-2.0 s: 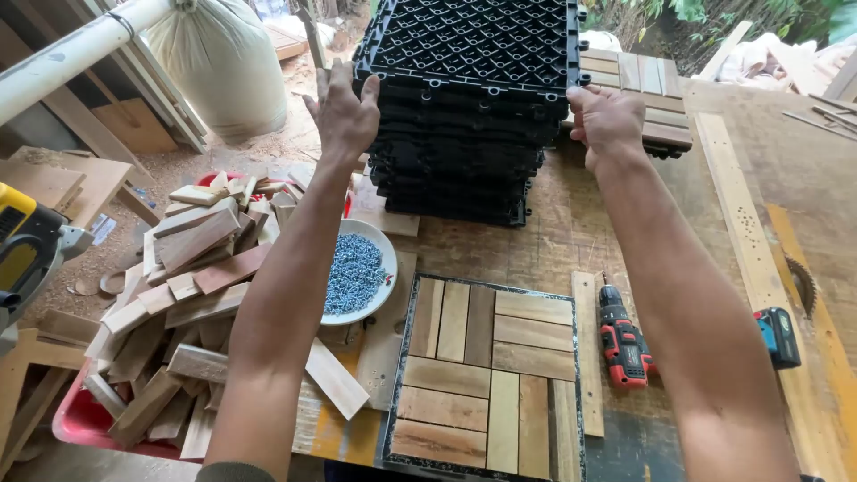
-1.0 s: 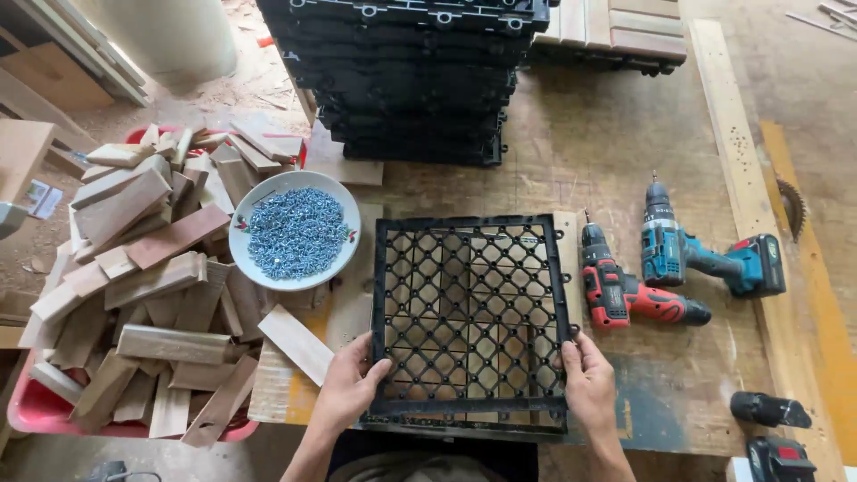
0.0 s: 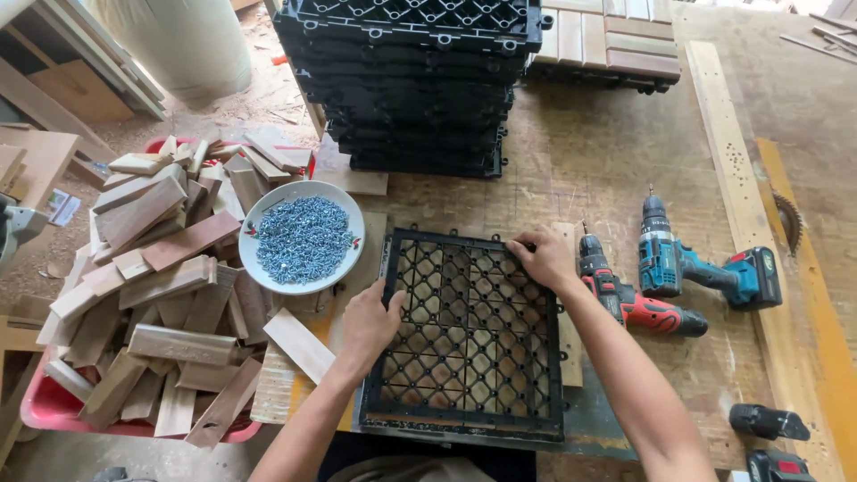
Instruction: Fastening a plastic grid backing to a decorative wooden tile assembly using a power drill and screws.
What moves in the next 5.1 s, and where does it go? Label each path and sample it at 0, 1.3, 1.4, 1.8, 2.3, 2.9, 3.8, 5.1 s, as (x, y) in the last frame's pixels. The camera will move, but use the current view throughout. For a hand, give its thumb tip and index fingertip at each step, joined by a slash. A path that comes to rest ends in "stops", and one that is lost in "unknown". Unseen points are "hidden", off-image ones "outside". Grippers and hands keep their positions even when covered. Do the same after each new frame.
left hand: (403, 291)/(383, 282) (397, 237)/(400, 238) (396, 235)/(400, 236) (395, 235)/(396, 237) (393, 247)/(392, 245) (392, 247)/(394, 254) (388, 240)/(390, 243) (394, 245)/(392, 243)
right hand: (509, 243)/(511, 240) (507, 248)/(511, 247) (507, 248)/(514, 246) (507, 246)/(513, 245) (529, 255)/(549, 235) (549, 277)/(556, 260) (542, 260)/(545, 251) (404, 239)/(412, 236)

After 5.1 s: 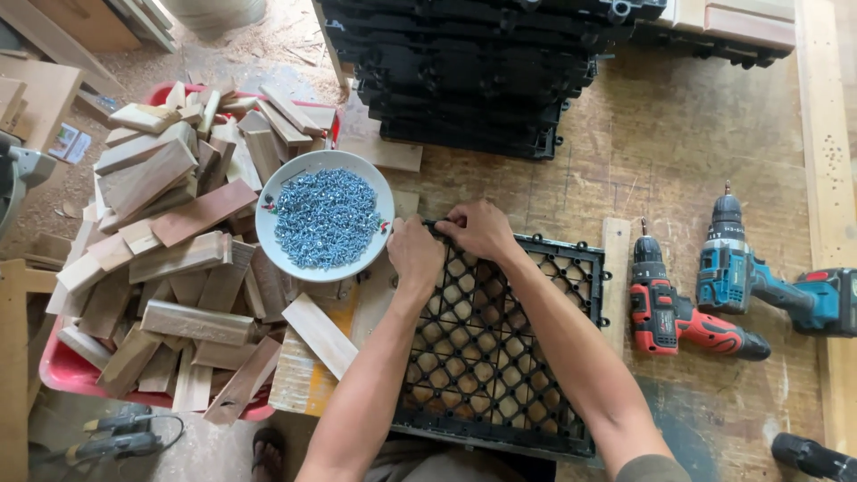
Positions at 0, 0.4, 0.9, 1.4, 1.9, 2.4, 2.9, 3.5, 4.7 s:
left hand: (426, 231)/(424, 227) (425, 227)/(424, 231) (423, 229)/(424, 230) (424, 242)/(419, 241) (419, 251)/(420, 246) (420, 255)/(419, 253) (416, 253)/(418, 246) (421, 250)/(421, 246) (424, 240)/(420, 236)
right hand: (439, 227)/(447, 223) (438, 225)/(446, 221) (435, 228)/(445, 222) (425, 223)/(430, 222) (425, 221)/(429, 223) (420, 219)/(425, 222) (414, 220)/(418, 218) (580, 244)/(585, 229) (603, 261)/(605, 256)

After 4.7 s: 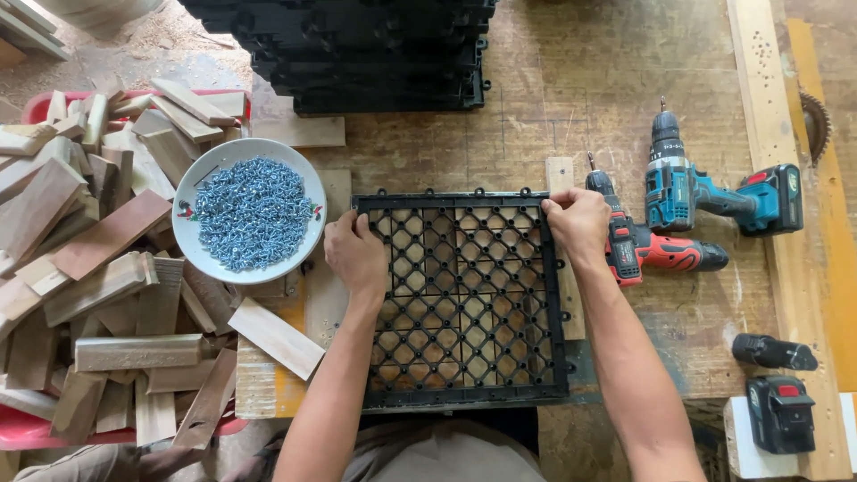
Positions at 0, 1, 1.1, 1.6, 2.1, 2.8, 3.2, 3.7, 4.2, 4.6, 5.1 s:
left hand: (360, 219)/(356, 216) (409, 225)/(354, 203) (414, 228)/(357, 203) (471, 278)/(448, 204) (473, 293)/(447, 209) (402, 413)/(413, 387) (395, 417)/(407, 394) (396, 424)/(405, 397) (399, 417)/(404, 400) (389, 420)/(377, 402) (400, 461)/(371, 418)
right hand: (548, 205)/(550, 200) (403, 209)/(394, 183) (423, 202)/(414, 172) (543, 218)/(545, 197) (492, 305)/(515, 243) (510, 411)/(507, 359) (534, 402)/(524, 391) (534, 415)/(539, 392) (535, 411)/(549, 399) (537, 403)/(553, 392) (522, 436)/(562, 400)

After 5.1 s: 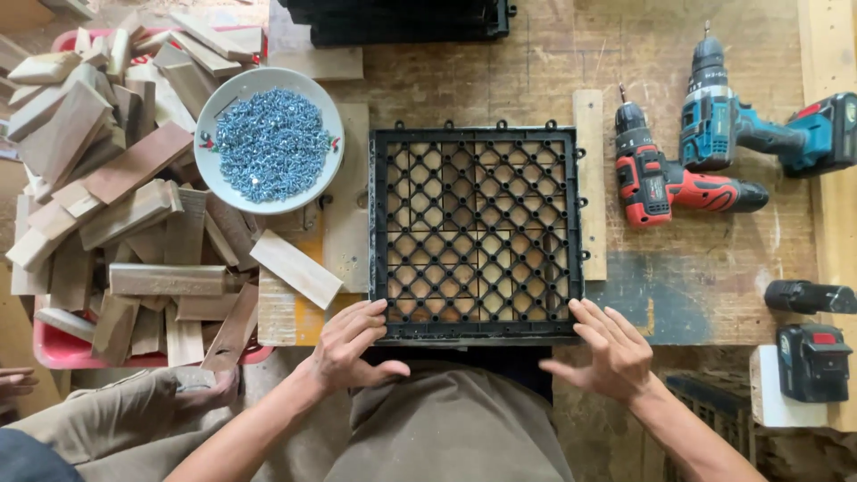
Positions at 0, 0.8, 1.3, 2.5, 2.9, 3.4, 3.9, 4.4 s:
red and black cordless drill: (667, 183) (667, 183) (667, 183) (667, 183) (667, 183) (660, 179) (663, 175) (676, 165)
left hand: (412, 374)/(385, 335) (431, 328)/(434, 203) (463, 299)/(448, 163) (460, 280)/(445, 165) (458, 245)/(425, 142) (258, 142)/(255, 138) (250, 146)/(257, 140) (251, 106)/(251, 121)
right hand: (535, 364)/(578, 325) (515, 334)/(495, 212) (474, 284)/(452, 171) (488, 276)/(479, 178) (506, 229)/(516, 141) (683, 208)/(663, 146) (668, 201)/(669, 145) (642, 189)/(647, 163)

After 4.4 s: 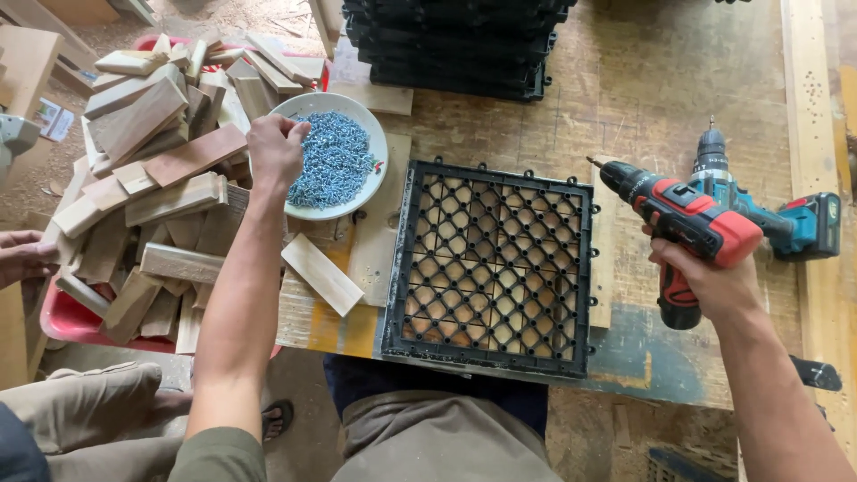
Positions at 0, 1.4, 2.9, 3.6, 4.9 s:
red and black cordless drill: (686, 228) (540, 218) (694, 157) (661, 156) (656, 259)
small silver screw: (305, 123) (423, 180) (579, 185) hidden hidden
left hand: (309, 122)/(306, 134) (414, 171)/(416, 178) (561, 252)/(561, 173) (557, 253)/(559, 175) (419, 167)/(417, 162)
right hand: (654, 244)/(660, 222) (515, 247)/(526, 232) (674, 194)/(673, 188) (651, 200)/(663, 189) (430, 159)/(429, 153)

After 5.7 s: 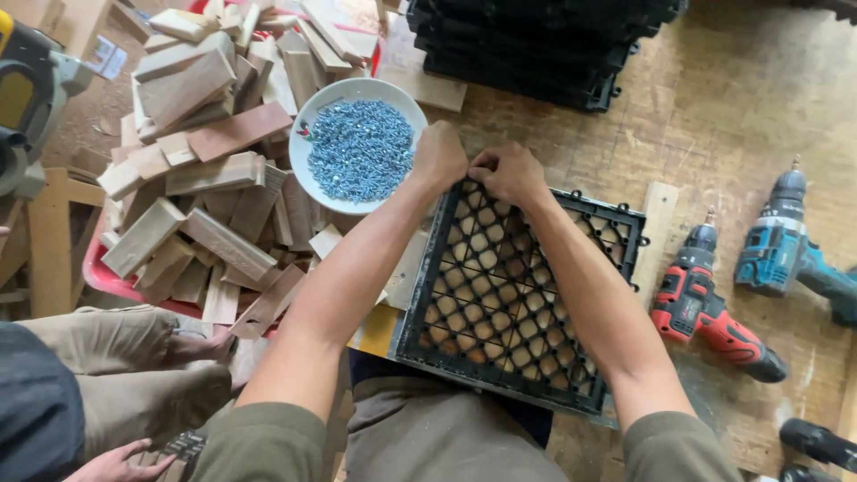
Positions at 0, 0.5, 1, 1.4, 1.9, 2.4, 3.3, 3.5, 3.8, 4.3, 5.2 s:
red and black cordless drill: (700, 305) (700, 305) (700, 305) (700, 305) (700, 305) (700, 305) (773, 308) (688, 266) (556, 215) (567, 231) (578, 243)
small silver screw: hidden hidden hidden hidden hidden hidden hidden hidden (389, 162) (412, 163) (452, 203)
left hand: (455, 153)/(449, 152) (445, 179)/(436, 170) (453, 192)/(438, 187) (452, 193)/(446, 183) (479, 327)/(505, 226) (485, 325)/(506, 225) (371, 133)/(374, 133) (391, 141)/(391, 137) (384, 152)/(382, 155) (412, 169)/(413, 155) (446, 192)/(445, 206)
right hand: (471, 169)/(471, 166) (471, 167)/(483, 158) (529, 261)/(548, 217) (515, 321)/(558, 266) (520, 380)/(545, 318) (687, 356)/(731, 299) (725, 314)/(734, 282) (642, 287)/(660, 262) (515, 250)/(533, 224) (525, 267)/(537, 251) (554, 275)/(552, 254)

